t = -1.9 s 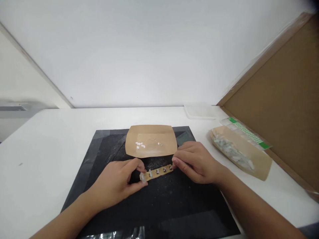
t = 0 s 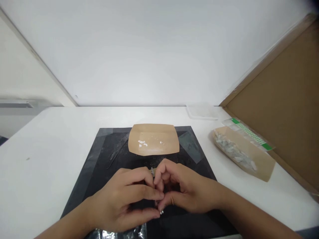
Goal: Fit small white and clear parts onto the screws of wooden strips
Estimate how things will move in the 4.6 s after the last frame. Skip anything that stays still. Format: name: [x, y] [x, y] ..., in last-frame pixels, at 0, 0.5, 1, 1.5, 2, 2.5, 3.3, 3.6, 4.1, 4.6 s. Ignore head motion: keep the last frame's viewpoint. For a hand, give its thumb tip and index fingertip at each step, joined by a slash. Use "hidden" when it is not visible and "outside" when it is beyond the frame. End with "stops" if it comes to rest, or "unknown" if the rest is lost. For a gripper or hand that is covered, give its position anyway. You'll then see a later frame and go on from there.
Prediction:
small metal peg: [161, 211] [158, 191] [157, 197] [156, 203] [155, 210] [157, 202] [155, 192] [156, 190] [159, 191] [161, 169]
left hand: [158, 211]/[165, 199] [151, 187]/[158, 186] [150, 196]/[157, 202] [152, 222]/[153, 232] [146, 221]/[155, 228] [149, 205]/[154, 210] [145, 186]/[148, 191] [144, 181]/[145, 187] [141, 173]/[139, 182] [136, 156]/[135, 166]
right hand: [161, 210]/[159, 186] [158, 208]/[150, 165] [154, 202]/[154, 180] [152, 224]/[156, 211] [154, 224]/[154, 210] [157, 215]/[163, 208] [161, 193]/[159, 195] [161, 192]/[156, 189] [163, 194]/[159, 188] [163, 169]/[159, 168]

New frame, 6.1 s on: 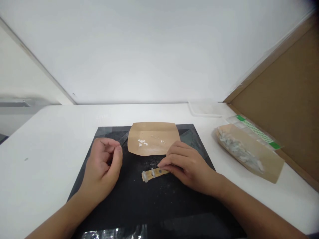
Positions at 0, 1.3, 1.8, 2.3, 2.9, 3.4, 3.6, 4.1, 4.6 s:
left hand: [120, 148]/[118, 144] [129, 158]/[130, 160] [130, 160]/[130, 162] [135, 152]/[139, 153] [136, 150]/[143, 146] [149, 184]/[150, 164] [148, 179]/[150, 162] [146, 176]/[147, 169] [147, 176]/[148, 169]
right hand: [163, 167]/[160, 168] [163, 172]/[164, 177] [163, 169]/[163, 171] [163, 169]/[162, 171] [162, 169]/[161, 171] [163, 168]/[163, 170] stops

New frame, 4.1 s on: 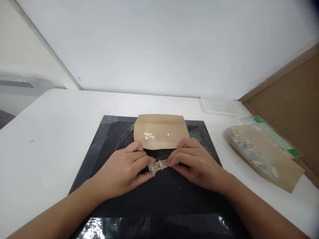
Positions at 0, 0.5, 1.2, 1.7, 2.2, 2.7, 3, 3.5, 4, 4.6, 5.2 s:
wooden strip with metal pegs: [164, 164] [164, 164] [165, 170] [165, 179] stops
small metal peg: [168, 161] [167, 162] [166, 178] stops
clear sheet of white adhesive tabs: hidden hidden hidden hidden hidden hidden [119, 135] [119, 135] [119, 135] [118, 134] [151, 167]
left hand: [152, 171]/[154, 164] [153, 171]/[154, 164] [149, 175]/[154, 167] [151, 191]/[155, 176] [137, 155]/[153, 153] [123, 134]/[114, 112] [111, 132]/[103, 131] [113, 127]/[107, 114] [113, 125]/[110, 122] [102, 121]/[106, 119] [130, 157]/[141, 161]
right hand: [172, 162]/[173, 165] [171, 163]/[172, 165] [221, 118]/[226, 111] [227, 120]/[227, 123] [269, 111]/[265, 113] [253, 125]/[275, 95] [251, 122]/[284, 94] [239, 121]/[261, 96] [232, 122]/[243, 102] [234, 123]/[241, 106] [187, 148]/[174, 141]

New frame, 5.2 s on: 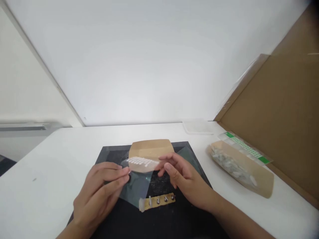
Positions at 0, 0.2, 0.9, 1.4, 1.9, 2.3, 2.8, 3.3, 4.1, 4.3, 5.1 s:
clear sheet of white adhesive tabs: [138, 179] [145, 185] [134, 188] [144, 189] [143, 192] [143, 193] [136, 178] [119, 165] stops
small white adhesive tab: hidden hidden hidden [151, 178] [150, 181] [150, 180] [152, 176] [159, 188] [160, 196] [159, 195] [157, 195]
left hand: [124, 176]/[131, 175] [128, 184]/[136, 183] [124, 165]/[141, 161] [143, 176]/[147, 177] [145, 179]/[149, 178] [145, 180]/[149, 179] [135, 170]/[135, 170] [116, 155]/[104, 146] [155, 203]/[157, 194] [156, 201]/[158, 194] [155, 199]/[156, 196]
right hand: [164, 164]/[159, 160] [158, 169]/[156, 163] [154, 182]/[157, 167] [154, 183]/[153, 174] [154, 183]/[151, 178] [156, 180]/[151, 180] [158, 175]/[156, 176] [163, 189]/[164, 189] [162, 197]/[171, 202] [162, 198]/[171, 203] [163, 198]/[163, 200]

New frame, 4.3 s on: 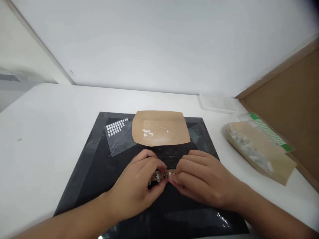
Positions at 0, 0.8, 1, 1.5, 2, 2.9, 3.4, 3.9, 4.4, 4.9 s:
left hand: [164, 177]/[168, 172] [163, 175]/[165, 174] [162, 175]/[165, 174] [161, 175]/[164, 172] stops
right hand: [173, 177]/[183, 184] [176, 179]/[175, 180] [173, 180]/[174, 180] [172, 178]/[173, 177] [170, 178]/[171, 178] [170, 178]/[181, 185] [168, 182]/[172, 177] [166, 180]/[169, 174] stops

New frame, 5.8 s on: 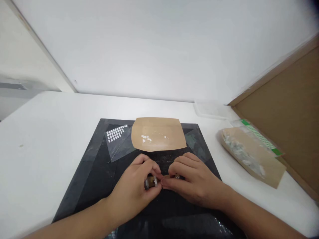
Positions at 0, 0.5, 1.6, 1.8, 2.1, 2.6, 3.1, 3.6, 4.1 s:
small white adhesive tab: hidden hidden hidden hidden hidden hidden [163, 172] [169, 184] [171, 182]
left hand: [155, 181]/[160, 176] [165, 190]/[162, 180] [122, 136]/[121, 137] [122, 135]/[120, 137] [122, 135]/[120, 138] [117, 129]/[116, 133] [159, 172]/[162, 174] [167, 182]/[169, 182] [166, 180]/[170, 180]
right hand: [167, 181]/[168, 184] [168, 191]/[164, 180] [178, 177]/[172, 175] [179, 177]/[173, 175] [181, 174]/[176, 173] [181, 170]/[175, 168] [177, 188]/[175, 178] [174, 190]/[175, 187] [177, 187]/[176, 189]

